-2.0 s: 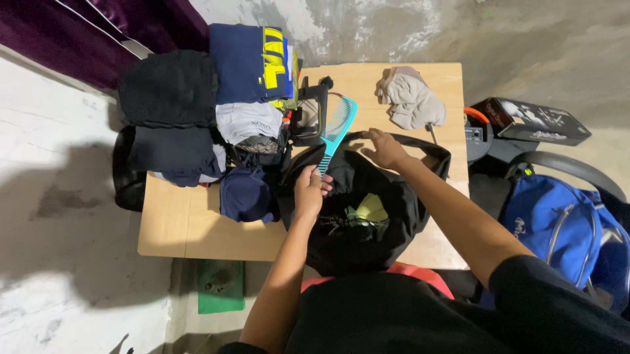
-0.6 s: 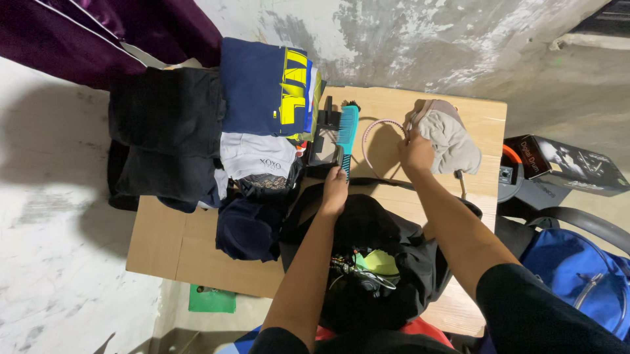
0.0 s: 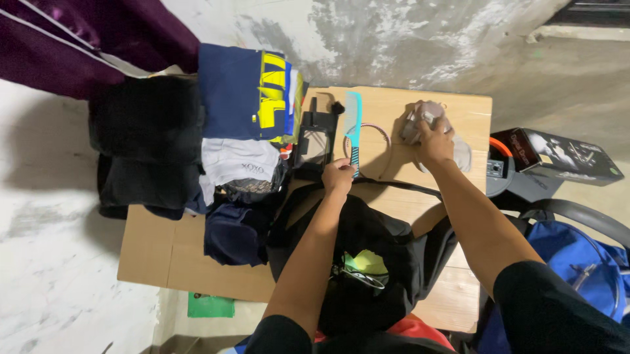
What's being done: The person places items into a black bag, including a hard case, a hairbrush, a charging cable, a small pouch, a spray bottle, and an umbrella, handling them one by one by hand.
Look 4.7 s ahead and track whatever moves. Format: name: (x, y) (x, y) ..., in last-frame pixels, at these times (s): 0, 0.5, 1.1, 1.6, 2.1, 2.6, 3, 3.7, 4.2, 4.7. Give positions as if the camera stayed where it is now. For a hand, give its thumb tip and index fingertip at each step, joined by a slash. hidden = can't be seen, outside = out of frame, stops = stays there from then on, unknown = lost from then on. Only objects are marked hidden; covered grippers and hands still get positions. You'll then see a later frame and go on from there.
turquoise comb: (353, 133) (376, 134) (366, 139) stops
crumpled beige cloth: (431, 130) (467, 101) (446, 115) stops
white charger with cable: (365, 279) (365, 279) (365, 279) (365, 279) (365, 279) (349, 313) (358, 281) (383, 232) (400, 205) (431, 300)
left hand: (355, 165)/(352, 160) (376, 163)/(374, 158) (365, 176)/(367, 172) (346, 251)/(353, 248) (314, 282)/(311, 252) (334, 304)/(331, 292) (327, 298)/(332, 303) (327, 316)/(334, 293) (277, 313)/(285, 305) (315, 319)/(320, 305)
right hand: (418, 149)/(417, 123) (467, 117)/(457, 100) (416, 187)/(412, 176) (355, 283)/(345, 276) (357, 340)/(351, 308) (362, 352)/(346, 336) (363, 324)/(361, 302) (448, 300)/(430, 307) outside outside

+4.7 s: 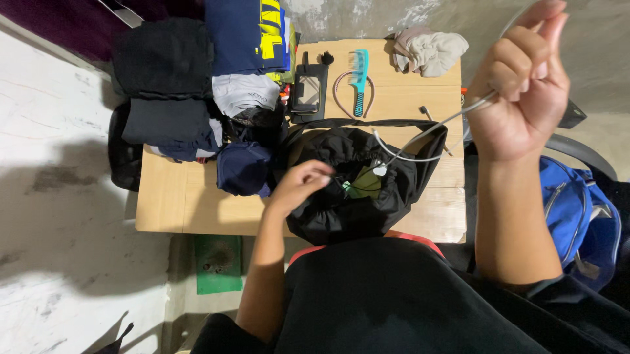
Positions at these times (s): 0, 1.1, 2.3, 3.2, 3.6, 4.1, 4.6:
white charger with cable: (423, 148) (338, 154) (325, 149) (290, 138) (328, 148) (348, 181) (312, 156)
left hand: (329, 181)/(332, 173) (310, 149)/(320, 158) (326, 155)/(332, 152) (247, 139)/(258, 146) (329, 151)/(331, 159) (338, 164)/(342, 175) (297, 145)/(296, 158)
right hand: (562, 13)/(558, 15) (387, 152)/(390, 152) (332, 170)/(335, 166) (382, 133)/(378, 127) (344, 181)/(337, 176) (382, 141)/(380, 136) (369, 163)/(368, 162)

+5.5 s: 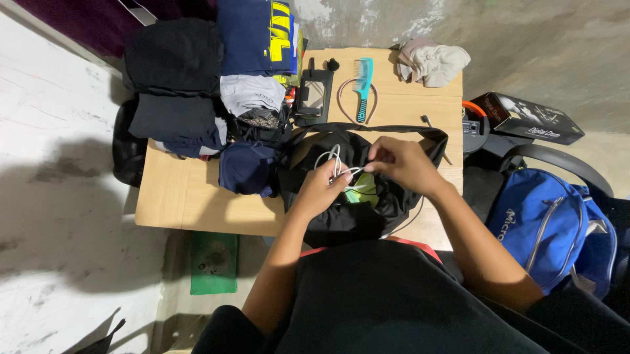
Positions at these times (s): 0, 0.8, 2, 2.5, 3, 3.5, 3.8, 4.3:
white charger with cable: (340, 169) (362, 176) (352, 162) (355, 185) (362, 173) stops
left hand: (349, 177)/(346, 175) (348, 164)/(349, 169) (351, 159)/(347, 161) (351, 165)/(349, 167) (355, 161)/(364, 166) (348, 161)/(358, 168) (345, 158)/(356, 167) (357, 158)/(363, 171)
right hand: (366, 171)/(372, 159) (362, 164)/(360, 175) (351, 194)/(351, 192) (393, 176)/(391, 171) (366, 181)/(370, 129) (376, 161)/(366, 136) (367, 164)/(365, 132) (377, 163)/(363, 145)

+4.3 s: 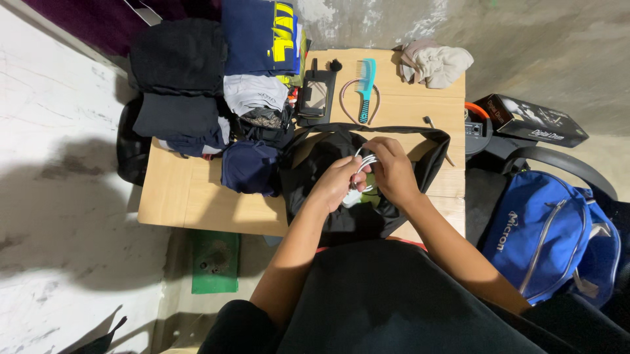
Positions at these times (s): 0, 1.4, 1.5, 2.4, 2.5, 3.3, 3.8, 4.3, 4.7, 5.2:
white charger with cable: (360, 175) (363, 175) (362, 174) (348, 182) (349, 182) (360, 171) (379, 154) (369, 153) (364, 154) (378, 110)
left hand: (358, 157)/(365, 171) (362, 157)/(360, 159) (360, 157)/(358, 155) (347, 152)/(350, 164) (349, 154)/(353, 165) (358, 157)/(360, 146) (371, 159)/(354, 154) (364, 153)/(366, 153) (360, 150)/(362, 156) (328, 166)/(325, 158)
right hand: (379, 163)/(365, 144) (376, 158)/(368, 144) (375, 161)/(371, 145) (359, 180)/(364, 162) (363, 177)/(365, 156) (367, 162)/(362, 154) (394, 143)/(390, 139) (382, 150)/(381, 146) (375, 154)/(367, 154) (384, 113)/(387, 115)

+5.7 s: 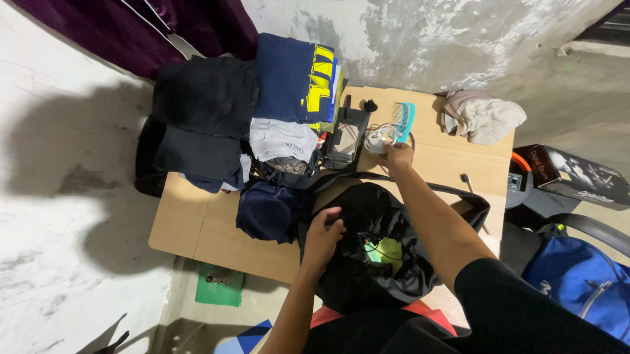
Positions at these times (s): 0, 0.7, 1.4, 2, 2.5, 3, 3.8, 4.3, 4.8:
small black zip case: hidden hidden hidden (355, 251) (372, 234) (368, 162) (337, 138) stops
black mesh pouch with yellow contents: hidden hidden (363, 295) (363, 295) (363, 295) (363, 295) (363, 295) (362, 286) (383, 281)
left hand: (340, 222)/(339, 210) (352, 235)/(358, 233) (352, 289)/(347, 250) (339, 253)/(338, 237) (355, 243)/(356, 229) (351, 240)/(356, 231) (347, 251)/(350, 245) (351, 268)/(346, 251) (361, 254)/(358, 234)
right hand: (385, 142)/(387, 144) (389, 202)/(382, 198) (378, 284)/(376, 262) (363, 279)/(369, 256) (382, 253)/(382, 243) (375, 173)/(375, 173) (360, 256)/(353, 250) (371, 282)/(375, 268) (410, 271)/(412, 270)

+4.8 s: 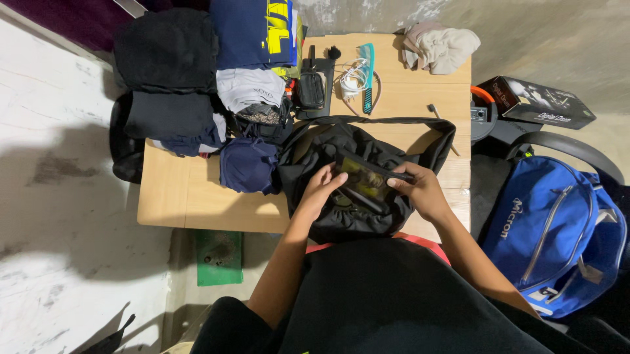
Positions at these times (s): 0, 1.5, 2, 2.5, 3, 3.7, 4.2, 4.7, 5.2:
black mesh pouch with yellow contents: (363, 184) (366, 163) (373, 108) (355, 66) (348, 76) stops
small mint green bottle: (355, 188) (355, 188) (355, 188) (355, 188) (355, 188) (355, 188) (355, 188) (370, 193) (377, 192)
left hand: (344, 177)/(340, 164) (341, 147)/(340, 135) (329, 141)/(327, 130) (319, 140)/(322, 132) (325, 152)/(332, 151) (338, 200)/(339, 195) (328, 198)/(322, 181) (341, 196)/(339, 185) (340, 199)/(340, 191)
right hand: (389, 181)/(391, 180) (399, 149)/(371, 155) (389, 119)/(384, 112) (366, 77)/(371, 68) (374, 95)/(376, 80) (363, 204)/(366, 184) (375, 211)/(378, 209) (364, 203)/(364, 203) (373, 203)/(365, 201)

